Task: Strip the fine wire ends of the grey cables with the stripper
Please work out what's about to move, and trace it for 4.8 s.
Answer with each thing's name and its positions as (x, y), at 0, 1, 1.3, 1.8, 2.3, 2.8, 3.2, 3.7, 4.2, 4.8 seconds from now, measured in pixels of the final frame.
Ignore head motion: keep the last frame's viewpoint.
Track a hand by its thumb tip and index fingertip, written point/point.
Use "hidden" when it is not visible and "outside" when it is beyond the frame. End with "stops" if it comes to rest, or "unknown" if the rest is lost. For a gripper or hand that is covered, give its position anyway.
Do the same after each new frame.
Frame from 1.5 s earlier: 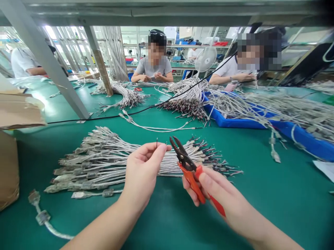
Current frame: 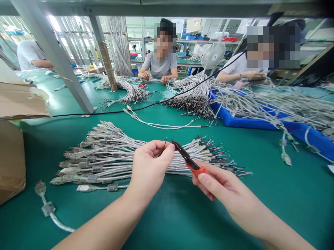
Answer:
red-handled wire stripper: (195, 169) (198, 169) (197, 169) (198, 169) (199, 170) (202, 170) (207, 165) (225, 149) (227, 169) (235, 174)
grey cable with USB plug: (161, 152) (161, 152) (161, 152) (161, 153) (161, 153) (161, 154) (164, 152) (174, 153) (194, 165) (203, 172)
left hand: (175, 143)/(176, 148) (176, 143)/(176, 148) (176, 144)/(176, 148) (177, 144)/(176, 149) (176, 146)/(175, 150) (175, 147)/(176, 150) (176, 145)/(178, 150) (185, 150)/(186, 154) (201, 163)/(196, 171) (213, 174)/(206, 177)
right hand: (197, 173)/(186, 173) (199, 170)/(184, 160) (198, 172)/(185, 160) (200, 173)/(187, 160) (198, 173)/(187, 159) (197, 173)/(189, 156) (212, 165)/(202, 151) (232, 150)/(210, 145) (207, 167)/(204, 168) (215, 165)/(211, 175)

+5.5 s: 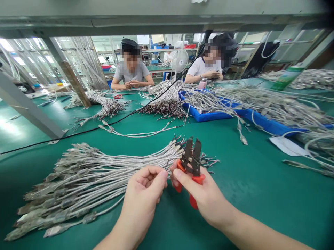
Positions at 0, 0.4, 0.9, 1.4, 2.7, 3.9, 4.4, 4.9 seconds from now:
red-handled wire stripper: (190, 169) (190, 170) (190, 170) (190, 169) (173, 178) (184, 207) stops
grey cable with USB plug: (166, 171) (169, 173) (171, 174) (172, 176) (149, 163) (171, 181) (175, 183) (169, 176)
left hand: (168, 169)/(167, 178) (174, 169)/(171, 175) (175, 173)/(176, 180) (175, 176)/(178, 181) (151, 159)/(153, 163) (174, 177)/(165, 179) (181, 180)/(178, 178) (172, 174)/(171, 176)
right hand: (174, 167)/(173, 171) (172, 169)/(173, 173) (173, 169)/(174, 171) (174, 169)/(176, 172) (165, 184)/(162, 180) (174, 180)/(175, 178) (180, 169)/(184, 178) (172, 173)/(171, 177)

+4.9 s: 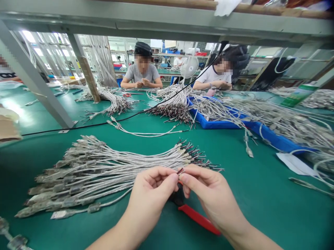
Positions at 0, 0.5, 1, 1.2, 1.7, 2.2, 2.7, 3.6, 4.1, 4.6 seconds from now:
left hand: (180, 175)/(180, 177) (186, 176)/(184, 190) (190, 179)/(188, 197) (189, 178)/(189, 195) (186, 180)/(188, 196) (189, 178)/(187, 195) (182, 175)/(185, 189) (177, 175)/(184, 187) (179, 176)/(186, 187) (180, 173)/(183, 187)
right hand: (180, 174)/(179, 178) (181, 173)/(182, 181) (184, 173)/(186, 181) (184, 173)/(186, 181) (182, 175)/(180, 180) (183, 174)/(181, 177) (192, 158)/(188, 164) (183, 171)/(182, 172) (184, 171)/(186, 172) (187, 170)/(186, 174)

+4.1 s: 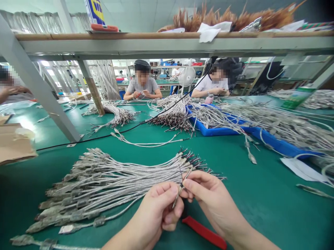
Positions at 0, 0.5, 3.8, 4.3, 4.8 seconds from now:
grey cable with USB plug: (179, 192) (180, 187) hidden (183, 185) (179, 184)

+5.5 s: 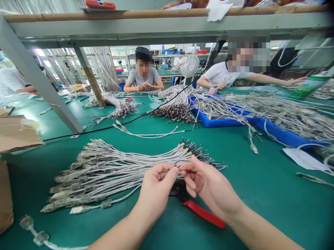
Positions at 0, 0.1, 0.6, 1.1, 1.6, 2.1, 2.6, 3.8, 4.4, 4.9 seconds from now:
grey cable with USB plug: (177, 170) (177, 170) (175, 173) (178, 170) (173, 167) (175, 169) (178, 172) (174, 175) (173, 194) (177, 185)
left hand: (183, 166)/(178, 173) (182, 165)/(177, 173) (177, 165)/(180, 173) (185, 168)/(179, 173) (175, 164)/(172, 170) (177, 166)/(175, 173) (180, 167)/(178, 177) (178, 166)/(177, 176) (177, 169)/(177, 175) (179, 166)/(183, 171)
right hand: (191, 157)/(181, 167) (188, 161)/(180, 167) (184, 163)/(185, 171) (180, 165)/(181, 172) (184, 164)/(177, 166) (183, 168)/(176, 167) (181, 167)/(180, 171) (172, 174)/(168, 180) (172, 181)/(172, 194) (178, 171)/(177, 182)

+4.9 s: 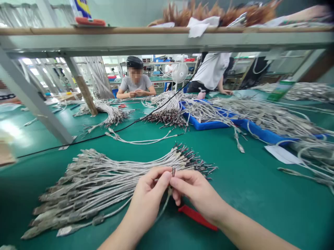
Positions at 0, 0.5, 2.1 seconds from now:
grey cable with USB plug: (170, 190) (184, 163) (143, 143)
left hand: (172, 171)/(176, 175) (165, 178)/(159, 190) (163, 146)/(163, 140)
right hand: (171, 176)/(170, 187) (205, 136)/(204, 140) (191, 153)/(186, 158)

